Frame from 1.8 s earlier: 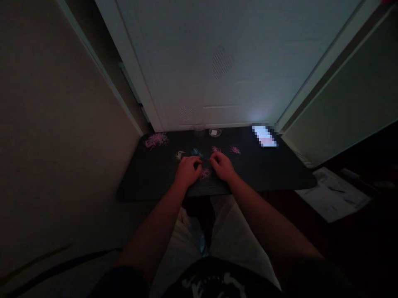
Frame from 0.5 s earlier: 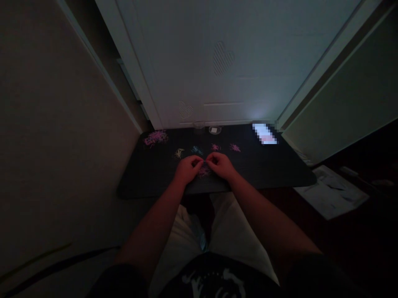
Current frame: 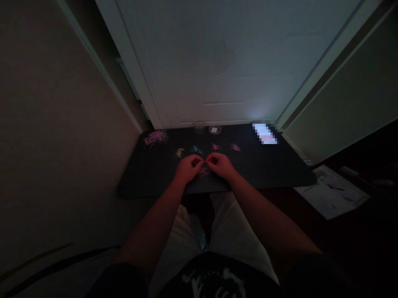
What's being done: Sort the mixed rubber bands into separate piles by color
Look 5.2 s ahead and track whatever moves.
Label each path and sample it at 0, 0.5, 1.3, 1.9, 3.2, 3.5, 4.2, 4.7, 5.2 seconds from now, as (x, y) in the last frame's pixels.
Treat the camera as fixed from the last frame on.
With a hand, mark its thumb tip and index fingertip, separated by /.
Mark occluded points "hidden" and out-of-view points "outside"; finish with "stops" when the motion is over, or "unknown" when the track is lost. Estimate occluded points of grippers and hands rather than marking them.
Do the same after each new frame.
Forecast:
right hand: (208, 164)/(207, 164) (210, 159)/(211, 160) (213, 154)/(215, 158) (210, 159)/(210, 161) (212, 156)/(213, 159) (207, 163)/(207, 165) stops

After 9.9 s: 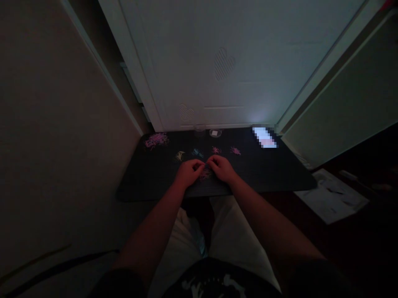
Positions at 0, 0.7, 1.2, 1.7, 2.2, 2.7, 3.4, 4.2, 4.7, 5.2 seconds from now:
purple rubber band: (206, 162) (205, 164) (206, 165) (206, 163) (205, 162) (206, 164) (220, 150) hidden hidden hidden
left hand: (204, 167)/(205, 166) (205, 167)/(205, 167) (204, 167)/(204, 168) (204, 165)/(204, 167) (203, 165)/(203, 167) (203, 165)/(203, 167) (203, 166)/(203, 168) (202, 163)/(202, 166) (209, 174)/(208, 168) (204, 165)/(205, 163)
right hand: (209, 163)/(208, 165) (208, 166)/(206, 166) (209, 166)/(208, 165) (208, 164)/(207, 166) (209, 164)/(207, 164) (208, 166)/(208, 168) (221, 152)/(218, 150) (225, 154)/(220, 143) (214, 172)/(217, 170) (214, 170)/(215, 171)

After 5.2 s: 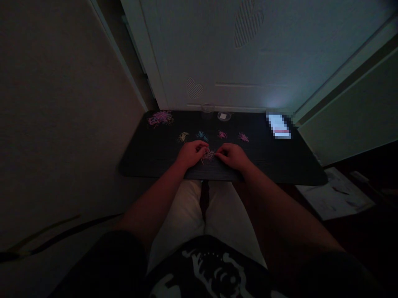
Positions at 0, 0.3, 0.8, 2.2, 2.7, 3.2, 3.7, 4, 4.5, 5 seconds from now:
pink rubber band: (214, 153) (221, 150) (227, 140) hidden hidden hidden hidden hidden hidden hidden
blue-green rubber band: hidden hidden (221, 154) (217, 154) (217, 154) (209, 144) stops
left hand: (206, 149)/(208, 147) (207, 148)/(210, 147) (207, 147)/(210, 148) (213, 159)/(215, 153) (211, 156)/(212, 151) (205, 147)/(209, 144) (206, 150)/(208, 147) stops
right hand: (217, 155)/(218, 155) (221, 149)/(221, 153) (230, 143)/(224, 142) (218, 155)/(218, 155) (219, 154)/(220, 156) (210, 146)/(210, 149) (211, 146)/(211, 149) stops

